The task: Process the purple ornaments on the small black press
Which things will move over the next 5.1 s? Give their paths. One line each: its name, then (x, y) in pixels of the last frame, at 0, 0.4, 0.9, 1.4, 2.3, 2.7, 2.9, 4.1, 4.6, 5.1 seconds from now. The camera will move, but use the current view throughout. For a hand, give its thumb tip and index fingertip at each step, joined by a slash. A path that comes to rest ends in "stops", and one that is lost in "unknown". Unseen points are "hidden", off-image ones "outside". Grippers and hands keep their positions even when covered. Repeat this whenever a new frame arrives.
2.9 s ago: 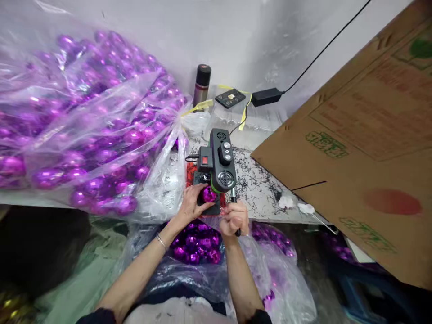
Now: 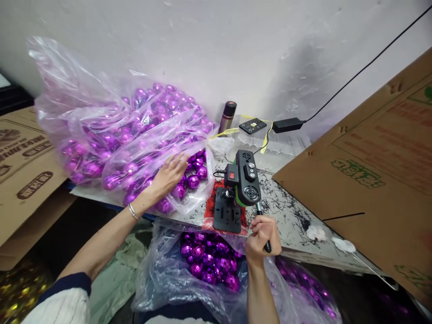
black press lever handle: (266, 241) (265, 240) (267, 240) (276, 236) (274, 239) (273, 239) (272, 238) (259, 241) (258, 241) (271, 238)
shiny purple ball ornament: (193, 182) (194, 189) (200, 186) (225, 211) (227, 206) (218, 201) (224, 204) (231, 208) stops
left hand: (176, 173)/(191, 164) (200, 181)/(191, 183) (196, 183)/(198, 178) (228, 215)/(221, 202) (229, 214)/(223, 198) (217, 199)/(215, 194) (222, 206)/(219, 197) (232, 217)/(228, 202) (232, 217)/(229, 202) (233, 220)/(229, 203)
right hand: (263, 224)/(250, 232) (262, 224)/(249, 233) (264, 223)/(251, 233) (273, 216)/(257, 229) (271, 221)/(255, 232) (270, 220)/(255, 232) (268, 219)/(254, 231) (259, 234)/(246, 237) (258, 235)/(245, 236) (268, 223)/(254, 232)

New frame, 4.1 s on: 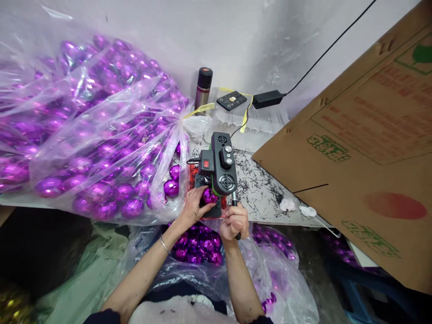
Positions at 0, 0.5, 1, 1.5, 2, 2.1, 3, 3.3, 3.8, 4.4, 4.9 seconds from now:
black press lever handle: (237, 227) (236, 226) (248, 224) (241, 226) (241, 226) (242, 226) (251, 225) (251, 226) (250, 226) (240, 227) (237, 227)
shiny purple ball ornament: (210, 195) (209, 195) (209, 199) (206, 235) hidden hidden hidden hidden hidden hidden hidden
shiny purple ball ornament: (171, 189) (171, 189) (171, 189) (168, 181) (176, 179) (179, 181) (205, 193) (210, 196) stops
left hand: (213, 202)/(208, 188) (213, 201)/(209, 187) (213, 205)/(209, 188) (173, 185)/(170, 174) (177, 189)/(179, 172) unknown
right hand: (237, 221)/(225, 224) (236, 222)/(224, 222) (246, 210)/(232, 220) (239, 212)/(227, 222) (239, 212)/(226, 222) (239, 212)/(227, 222) (248, 206)/(234, 219) (246, 207)/(233, 220) (246, 208)/(233, 221) (239, 214)/(226, 223) (236, 220)/(223, 222)

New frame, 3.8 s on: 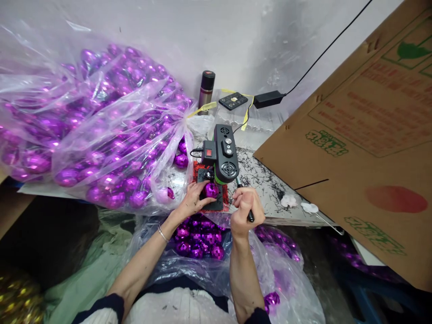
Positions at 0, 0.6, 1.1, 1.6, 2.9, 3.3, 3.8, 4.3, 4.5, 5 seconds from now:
black press lever handle: (248, 211) (240, 215) (237, 215) (232, 212) (242, 213) (252, 207) (251, 209) (248, 211) (247, 213) (237, 216)
shiny purple ball ornament: (181, 161) (181, 161) (181, 161) (181, 161) (177, 159) (198, 186) (211, 187) stops
left hand: (213, 199)/(210, 182) (216, 198)/(211, 182) (216, 199)/(212, 182) (216, 198)/(212, 182) (186, 164)/(181, 150) (202, 188)/(197, 180) (214, 194)/(209, 179) (215, 197)/(211, 180) stops
right hand: (245, 194)/(232, 207) (239, 202)/(226, 211) (236, 209)/(224, 212) (234, 208)/(222, 213) (242, 198)/(229, 210) (251, 186)/(237, 204) (247, 192)/(232, 206) (244, 194)/(232, 207) (242, 197)/(231, 209) (237, 208)/(225, 213)

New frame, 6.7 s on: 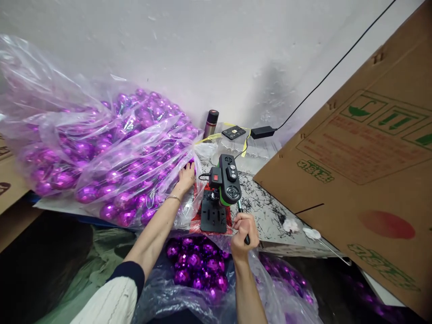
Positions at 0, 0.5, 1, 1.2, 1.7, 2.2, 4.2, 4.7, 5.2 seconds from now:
black press lever handle: (246, 234) (253, 231) (252, 232) (250, 232) (246, 236) (242, 238) (245, 233) (254, 228) (252, 231)
shiny purple ball ornament: (190, 167) (191, 190) (211, 209) (213, 210) (216, 212) (217, 212) hidden hidden hidden
shiny purple ball ornament: hidden hidden hidden hidden hidden hidden hidden (199, 205) (211, 207)
left hand: (193, 176)/(194, 164) (189, 189)/(192, 185) (214, 216)/(207, 201) (216, 217)/(211, 202) (220, 219)/(214, 202) (220, 220)/(215, 203) unknown
right hand: (245, 221)/(233, 232) (249, 214)/(238, 226) (246, 215)/(236, 224) (246, 216)/(235, 225) (242, 223)/(232, 231) (241, 231)/(229, 234) (244, 218)/(233, 227) (253, 211)/(239, 223) (252, 214)/(237, 225)

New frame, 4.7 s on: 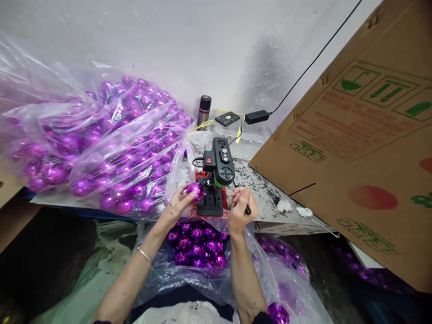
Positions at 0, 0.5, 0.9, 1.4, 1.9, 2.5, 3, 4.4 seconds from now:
black press lever handle: (246, 207) (245, 210) (244, 211) (236, 216) (235, 216) (237, 213) (239, 211) (248, 207)
shiny purple ball ornament: (195, 192) (208, 194) (213, 197) (213, 198) (213, 198) (213, 194) hidden hidden
shiny purple ball ornament: (173, 200) (173, 200) (173, 200) (173, 200) (173, 200) (173, 200) (171, 202) (206, 194)
left hand: (196, 190)/(194, 185) (212, 201)/(206, 187) (215, 204)/(211, 189) (216, 205)/(210, 190) (215, 204)/(211, 190) (215, 201)/(211, 188) (188, 205)/(191, 194) (208, 197)/(201, 188)
right hand: (245, 191)/(232, 204) (244, 194)/(231, 206) (241, 197)/(230, 208) (235, 209)/(224, 214) (234, 210)/(225, 215) (237, 203)/(227, 211) (240, 199)/(229, 210) (243, 191)/(232, 203)

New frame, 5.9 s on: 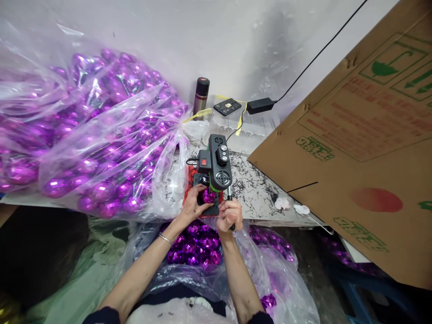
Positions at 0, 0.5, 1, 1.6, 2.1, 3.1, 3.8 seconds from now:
black press lever handle: (232, 221) (247, 214) (238, 220) (237, 221) (237, 221) (245, 216) (234, 221)
shiny purple ball ornament: (209, 195) (203, 206) hidden hidden hidden hidden hidden
shiny purple ball ornament: hidden hidden hidden (165, 161) (171, 167) (209, 194) (209, 195)
left hand: (211, 203)/(205, 189) (204, 215)/(205, 199) (170, 176)/(174, 168) (171, 169)/(168, 158) (170, 162)/(173, 158) (211, 201)/(208, 185) (212, 202)/(206, 187)
right hand: (231, 214)/(219, 217) (242, 198)/(230, 212) (236, 205)/(225, 216) (235, 206)/(224, 216) (235, 206)/(224, 216) (240, 200)/(228, 212) (232, 214)/(220, 217)

